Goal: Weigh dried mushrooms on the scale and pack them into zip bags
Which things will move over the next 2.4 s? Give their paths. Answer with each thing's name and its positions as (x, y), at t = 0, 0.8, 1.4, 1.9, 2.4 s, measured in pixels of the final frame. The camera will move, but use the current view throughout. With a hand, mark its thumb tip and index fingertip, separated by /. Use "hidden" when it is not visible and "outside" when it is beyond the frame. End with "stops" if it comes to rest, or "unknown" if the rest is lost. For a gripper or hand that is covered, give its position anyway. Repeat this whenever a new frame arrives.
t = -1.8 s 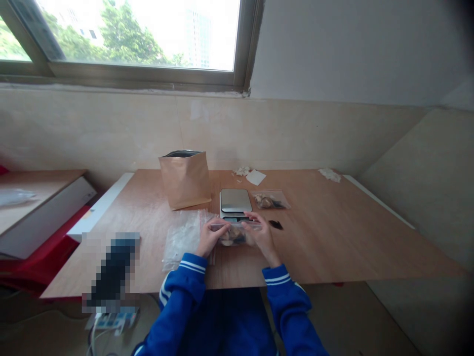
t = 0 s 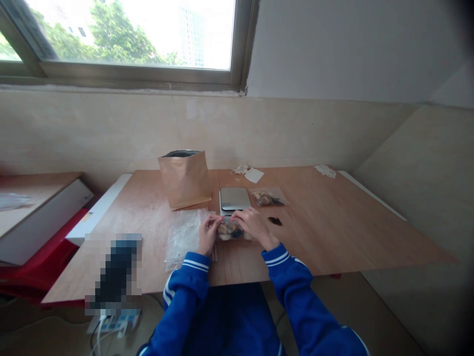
clear zip bag of dried mushrooms: (233, 228) (232, 226) (251, 211) (275, 202) (275, 202)
right hand: (234, 218)/(234, 221) (250, 214)/(246, 219) (272, 194)/(267, 201) (285, 194)/(290, 190) (269, 215)/(269, 212)

